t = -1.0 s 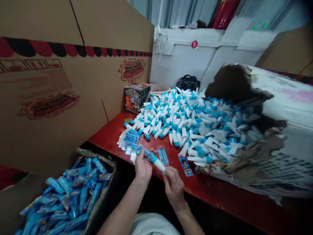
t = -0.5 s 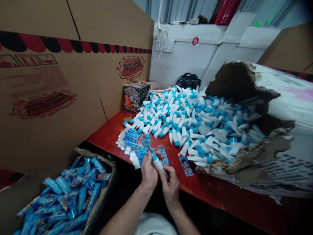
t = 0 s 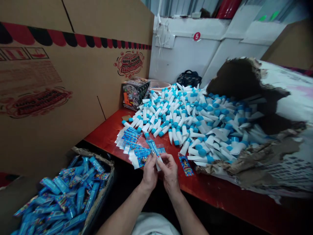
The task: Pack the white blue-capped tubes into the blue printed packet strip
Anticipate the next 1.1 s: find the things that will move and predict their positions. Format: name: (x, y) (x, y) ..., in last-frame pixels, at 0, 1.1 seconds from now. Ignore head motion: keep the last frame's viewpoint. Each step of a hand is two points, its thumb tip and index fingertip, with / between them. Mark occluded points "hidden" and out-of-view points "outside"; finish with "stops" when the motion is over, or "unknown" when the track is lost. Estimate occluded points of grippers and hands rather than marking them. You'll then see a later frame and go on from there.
white blue-capped tube: (157, 162) (152, 169)
blue printed packet: (153, 149) (146, 160)
left hand: (155, 153)/(158, 153) (145, 153)/(149, 155)
right hand: (159, 160)/(161, 158) (154, 175)/(155, 177)

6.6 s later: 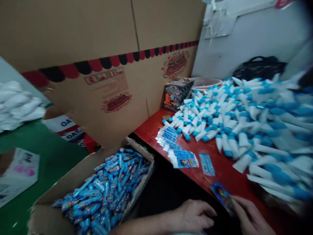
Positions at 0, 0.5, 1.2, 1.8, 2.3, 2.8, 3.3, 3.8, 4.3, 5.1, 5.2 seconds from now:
blue printed packet: (223, 197) (214, 188) (209, 189) (193, 177) (195, 172) (183, 160) (167, 155) (178, 156) (186, 162) (183, 160) (182, 159)
white blue-capped tube: hidden hidden hidden hidden hidden hidden (185, 136) (209, 155) (211, 170) (204, 170) (203, 169)
left hand: (213, 224)/(219, 215) (210, 203)/(214, 201) (209, 185)/(210, 184) (195, 166)/(196, 166) (194, 166)/(195, 172) (183, 154)/(183, 153) (168, 149)/(167, 147) (175, 150)/(176, 148) (185, 155)/(185, 154) (188, 159)/(192, 159) (188, 159)/(190, 159)
right hand: (230, 198)/(228, 195) (224, 205)/(221, 189) (210, 192)/(208, 191) (198, 178)/(196, 181) (197, 170)/(201, 182) (198, 151)/(197, 155) (189, 140)/(188, 137) (198, 160)/(202, 152) (197, 171)/(203, 164) (212, 179)/(212, 165) (220, 180)/(213, 170)

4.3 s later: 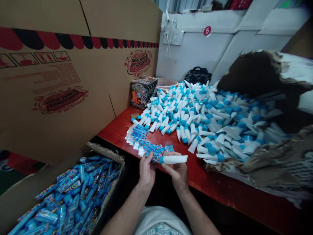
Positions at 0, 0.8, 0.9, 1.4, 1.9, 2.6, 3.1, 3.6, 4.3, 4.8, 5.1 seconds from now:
blue printed packet: (154, 158) (151, 156) (151, 156) (154, 154) (152, 156) (154, 160) (110, 157) hidden hidden hidden hidden
blue printed packet: (169, 148) (169, 148) (169, 148) (169, 148) (169, 148) (169, 148) (169, 154) (171, 170) (173, 170) (162, 163) (155, 154)
white blue-capped tube: (174, 159) (168, 160) (168, 160) (166, 163) (160, 167) (156, 163) (111, 158) hidden hidden hidden hidden
left hand: (153, 151)/(153, 150) (156, 154)/(158, 153) (155, 154)/(157, 154) (163, 159)/(169, 161) (152, 152)/(155, 152) (157, 160)/(162, 161) (122, 162)/(118, 156) (119, 163)/(123, 161) (167, 166)/(170, 162) (159, 157)/(161, 155) (153, 148)/(155, 150)
right hand: (163, 163)/(168, 156) (174, 167)/(174, 155) (180, 165)/(176, 158) (169, 167)/(164, 168) (163, 174)/(160, 180) (158, 171)/(157, 179) (172, 161)/(172, 157) (176, 180)/(174, 172) (175, 175)/(172, 174) (166, 166)/(165, 172) (159, 159)/(159, 161)

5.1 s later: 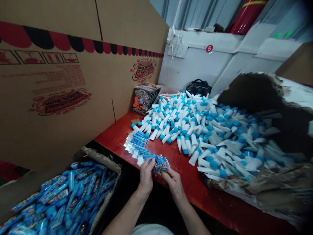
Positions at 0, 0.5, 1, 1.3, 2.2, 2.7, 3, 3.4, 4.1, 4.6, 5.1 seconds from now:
blue printed packet: (158, 168) (155, 159) (148, 155) (141, 154) (157, 161) (160, 162) (160, 161) (156, 162) (158, 166) (161, 162) (164, 162)
white blue-capped tube: hidden hidden hidden (173, 137) (170, 171) (171, 172) (172, 171) (170, 176) (168, 178) (169, 175) (170, 176)
left hand: (155, 159)/(156, 162) (155, 159)/(157, 160) (149, 148)/(149, 152) (141, 145)/(141, 152) (155, 151)/(152, 151) (157, 153)/(154, 154) (159, 155)/(158, 156) (153, 155)/(153, 156) (156, 156)/(155, 158) (165, 164)/(169, 164) (167, 166)/(173, 169)
right hand: (161, 172)/(159, 174) (159, 162)/(160, 168) (160, 149)/(160, 152) (171, 142)/(168, 140) (170, 174)/(168, 162) (173, 175)/(169, 163) (171, 173)/(169, 161) (169, 180)/(167, 166) (167, 180)/(164, 164) (169, 177)/(165, 165) (171, 178)/(168, 184)

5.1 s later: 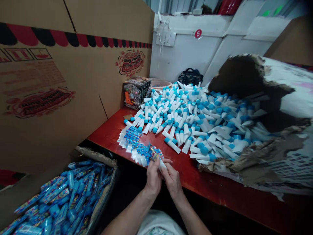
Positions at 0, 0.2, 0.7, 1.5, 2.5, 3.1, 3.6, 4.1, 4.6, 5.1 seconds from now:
blue printed packet: (155, 153) (154, 153) (152, 156) (89, 165) hidden hidden hidden hidden hidden hidden
white blue-capped tube: (161, 164) (159, 162) (153, 160) (89, 165) hidden hidden hidden hidden hidden hidden
blue printed packet: hidden hidden hidden (155, 155) (163, 162) (150, 154) (147, 153) (150, 156) (147, 153) (146, 149)
white blue-capped tube: (173, 146) (173, 146) (173, 146) (173, 146) (173, 146) (171, 144) (164, 152) (162, 165) (159, 162) (153, 157)
left hand: (157, 156)/(164, 158) (158, 156)/(161, 155) (152, 156)/(153, 158) (92, 166)/(88, 166) (161, 157)/(163, 159) (148, 145)/(149, 152) (146, 146)/(145, 149) (147, 148)/(146, 150) (151, 151)/(159, 154) (150, 151)/(159, 155)
right hand: (162, 166)/(160, 172) (160, 165)/(159, 171) (156, 169)/(158, 173) (159, 158)/(159, 157) (165, 161)/(164, 164) (167, 148)/(167, 146) (165, 157)/(165, 153) (168, 170)/(164, 160) (161, 166)/(159, 159) (157, 162)/(153, 162)

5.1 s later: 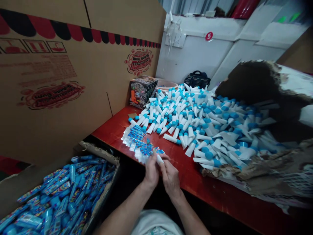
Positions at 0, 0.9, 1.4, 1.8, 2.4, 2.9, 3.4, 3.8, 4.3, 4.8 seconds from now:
blue printed packet: (151, 149) (148, 156) (102, 156) hidden hidden hidden hidden hidden hidden hidden
white blue-capped tube: (158, 158) (150, 159) (103, 157) hidden hidden hidden hidden hidden hidden hidden
blue printed packet: hidden hidden (157, 158) (157, 157) (158, 153) (166, 159) (164, 157) (162, 154) (150, 151) (151, 152)
white blue-capped tube: (172, 139) (172, 139) (172, 139) (172, 139) (172, 139) (172, 139) (172, 139) (172, 139) (170, 139) (172, 155)
left hand: (155, 151)/(164, 156) (152, 155)/(154, 156) (111, 156)/(108, 154) (117, 160)/(113, 154) (146, 170)/(147, 166) (166, 156)/(165, 156) (168, 158)/(167, 158) (164, 149)/(162, 155) (150, 144)/(150, 148) (152, 147)/(151, 149)
right hand: (162, 163)/(157, 163) (155, 167)/(155, 176) (158, 161)/(161, 158) (158, 158)/(161, 159) (163, 154)/(163, 157) (174, 161)/(172, 156) (167, 159)/(168, 166) (165, 157)/(164, 165) (169, 142)/(166, 140) (172, 158)/(179, 151)

